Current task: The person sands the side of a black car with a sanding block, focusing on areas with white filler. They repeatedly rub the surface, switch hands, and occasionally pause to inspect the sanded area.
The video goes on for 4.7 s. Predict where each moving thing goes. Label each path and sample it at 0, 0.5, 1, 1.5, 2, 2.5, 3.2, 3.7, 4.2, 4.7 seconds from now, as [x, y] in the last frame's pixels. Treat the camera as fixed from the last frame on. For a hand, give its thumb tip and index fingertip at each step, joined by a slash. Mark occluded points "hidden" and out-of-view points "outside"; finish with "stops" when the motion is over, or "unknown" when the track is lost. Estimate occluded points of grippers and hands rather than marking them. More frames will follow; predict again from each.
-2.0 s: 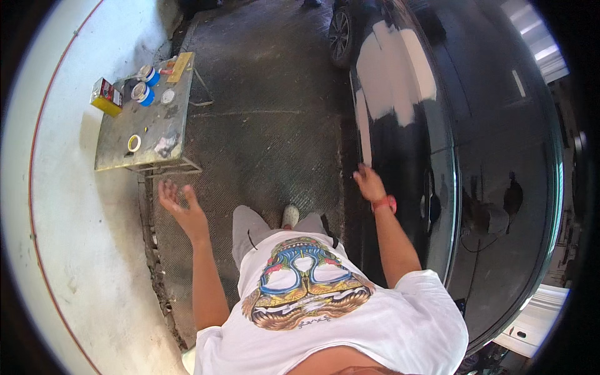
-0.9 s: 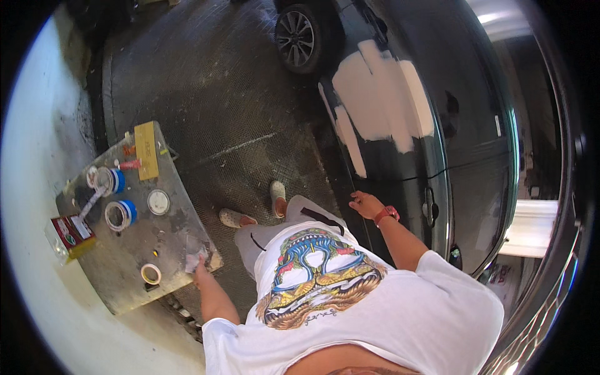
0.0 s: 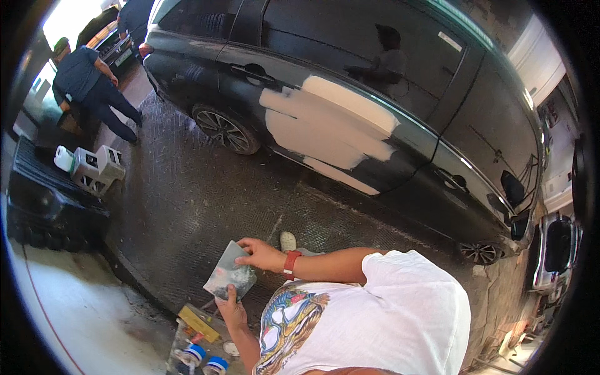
metal filler spreader plate: [232, 276] [271, 44] [223, 79] [209, 92] [218, 160] [217, 214] [234, 206] [225, 217] [235, 203] [233, 208]
metal filler spreader plate: [230, 268] [274, 108] [250, 106] [220, 102] [242, 180] [233, 222] [235, 238] [262, 228] [270, 221] [276, 212]
left hand: [232, 285]/[222, 276] [230, 203]/[226, 198] [230, 146]/[233, 143] [217, 146]/[225, 157] [227, 188]/[239, 183] [235, 229]/[246, 222] [235, 210]/[247, 199] [235, 222]/[240, 221] [239, 208]/[245, 206] [229, 204]/[233, 202]
right hand: [236, 263]/[233, 249] [277, 163]/[281, 159] [272, 140]/[275, 141] [244, 152]/[246, 155] [264, 201]/[271, 204] [249, 219]/[265, 219] [259, 234]/[256, 227] [273, 223]/[282, 224] [285, 218]/[289, 221] [280, 210]/[291, 210]

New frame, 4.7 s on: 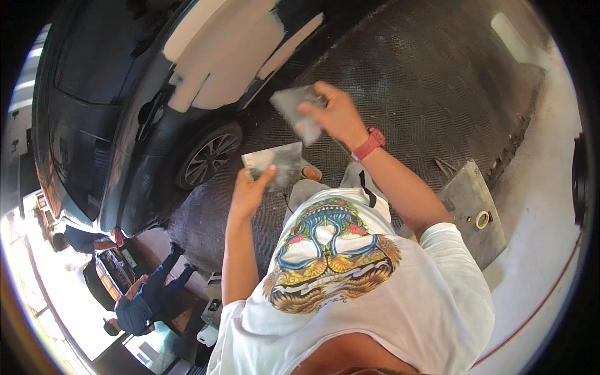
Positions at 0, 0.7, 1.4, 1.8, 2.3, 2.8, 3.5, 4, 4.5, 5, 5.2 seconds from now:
metal filler spreader plate: [275, 166] [262, 141] [245, 170] [245, 164] [244, 144] [245, 146] [247, 141] [235, 157] [212, 126] [232, 166] [234, 174]
metal filler spreader plate: [299, 112] [328, 122] [298, 61] [289, 49] [295, 45] [290, 47] [301, 27] [264, 68] [216, 123] [244, 126] [260, 164]
left hand: [276, 170]/[275, 164] [261, 143]/[262, 143] [245, 171]/[243, 171] [248, 165]/[246, 169] [245, 146]/[244, 148] [250, 150]/[248, 151] [249, 141]/[246, 146] [235, 159]/[234, 160] [210, 130]/[212, 127] [225, 169]/[228, 159] [224, 176]/[223, 163]
right hand: [301, 108]/[305, 97] [334, 124]/[335, 114] [298, 58]/[304, 57] [290, 44]/[296, 44] [295, 41]/[297, 43] [292, 42]/[297, 41] [301, 23]/[307, 21] [266, 65]/[270, 60] [223, 138]/[216, 122] [248, 138]/[251, 137] [262, 174]/[270, 173]

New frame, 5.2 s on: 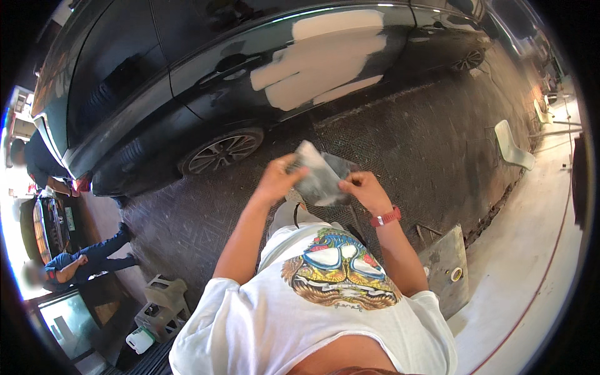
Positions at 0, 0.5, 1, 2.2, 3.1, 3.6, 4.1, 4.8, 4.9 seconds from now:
metal filler spreader plate: [314, 173] [321, 191] [358, 225] [251, 265] [175, 290] [167, 294] [162, 298] [172, 314] [178, 317]
metal filler spreader plate: [339, 175] [387, 223] [380, 221] [315, 234] [190, 289] [179, 288] [177, 306] [175, 320] [172, 321]
left hand: [306, 171]/[301, 159] [323, 196]/[314, 182] [362, 242]/[361, 230] [247, 268]/[226, 255] [173, 293]/[170, 282] [180, 301]/[170, 288] [179, 307]/[170, 294] [186, 325]/[179, 311] [192, 328]/[187, 312]
right hand: [341, 184]/[342, 186] [394, 217]/[402, 203] [389, 221]/[393, 211] [326, 237]/[328, 224] [187, 290]/[188, 277] [171, 285]/[173, 272] [170, 301]/[165, 289] [171, 319]/[165, 310] [167, 318]/[161, 309]

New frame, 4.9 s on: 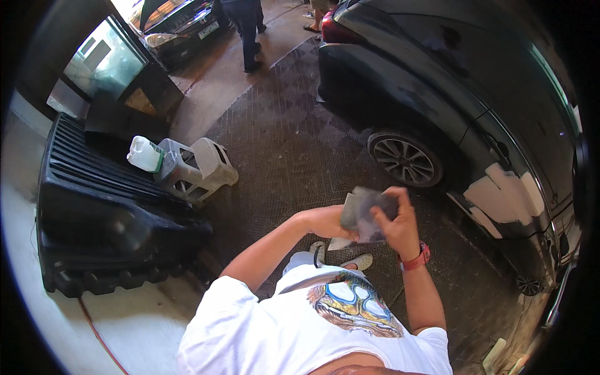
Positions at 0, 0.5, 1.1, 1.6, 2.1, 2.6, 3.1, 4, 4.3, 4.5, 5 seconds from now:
metal filler spreader plate: [349, 216] [354, 196] [366, 197] [358, 185] [361, 190] [367, 196] [415, 197] [469, 220] [467, 207] [460, 198] [442, 207]
metal filler spreader plate: [373, 215] [382, 200] [394, 191] [377, 217] [394, 192] [389, 202] [419, 216] [475, 237] [476, 221] [470, 208] [454, 241]
left hand: [360, 241]/[366, 223] [361, 213]/[364, 202] [372, 207]/[374, 204] [367, 195]/[361, 170] [370, 202]/[368, 198] [382, 211]/[380, 204] [417, 187]/[419, 198] [470, 231]/[467, 228] [467, 216]/[464, 218] [459, 211]/[455, 214] [448, 203]/[446, 208]
right hand: [375, 208]/[387, 194] [393, 189]/[405, 183] [399, 182]/[407, 178] [385, 202]/[377, 186] [399, 185]/[410, 182] [389, 194]/[402, 186] [425, 208]/[427, 206] [480, 236]/[481, 240] [480, 219]/[482, 224] [473, 206]/[479, 211] [458, 242]/[455, 247]

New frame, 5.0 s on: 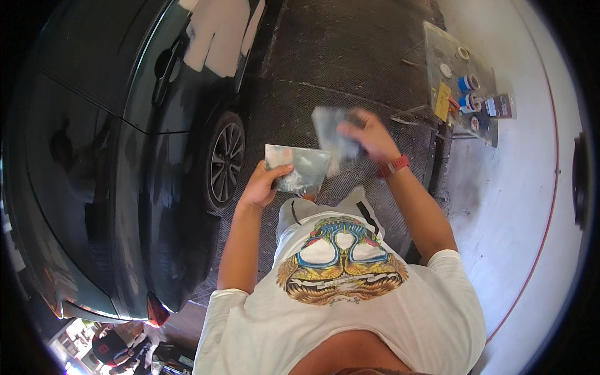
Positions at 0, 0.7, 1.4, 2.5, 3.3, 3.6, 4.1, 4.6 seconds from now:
metal filler spreader plate: [297, 170] [423, 200] [445, 204] [487, 116] [481, 135] [484, 134] [473, 147] [432, 166]
metal filler spreader plate: [337, 134] [433, 188] [464, 177] [481, 141] [514, 128] [501, 132] [477, 174] [461, 172]
left hand: [290, 165]/[293, 158] [423, 204]/[419, 190] [451, 198]/[444, 182] [485, 121]/[480, 123] [483, 146]/[477, 128] [486, 134]/[477, 122] [474, 154]/[467, 143] [432, 175]/[419, 160]
right hand: [339, 133]/[341, 126] [437, 188]/[433, 182] [464, 184]/[458, 182] [487, 142]/[484, 137] [521, 134]/[518, 128] [508, 135]/[504, 127] [480, 168]/[476, 158] [463, 176]/[456, 173]

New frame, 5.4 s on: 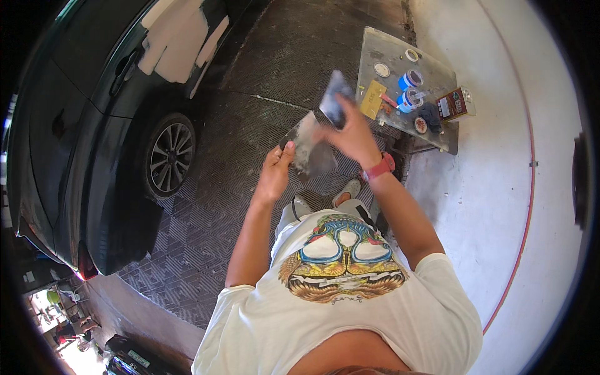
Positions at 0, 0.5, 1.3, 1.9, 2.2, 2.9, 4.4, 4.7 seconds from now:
metal filler spreader plate: [310, 145] [300, 141] [282, 124] [376, 125] [380, 110] [397, 95] [413, 84] [416, 87]
metal filler spreader plate: [337, 98] [328, 135] [318, 128] [373, 108] [380, 98] [399, 88] [404, 73] [404, 73]
long putty knife: [420, 96] [420, 96] [420, 96] [420, 96] [418, 98] [426, 101] [446, 101] [455, 95]
left hand: [290, 141]/[299, 146] [296, 145]/[305, 150] [287, 133]/[281, 124] [369, 116]/[370, 119] [374, 101]/[378, 102] [391, 88]/[392, 91] [412, 74]/[403, 78] [413, 80]/[404, 82]
right hand: [320, 131]/[339, 96] [334, 126]/[338, 116] [325, 147]/[317, 129] [383, 114]/[375, 112] [426, 96]/[424, 98] [428, 100]/[424, 101] [455, 125]/[453, 113] [462, 108]/[459, 102]

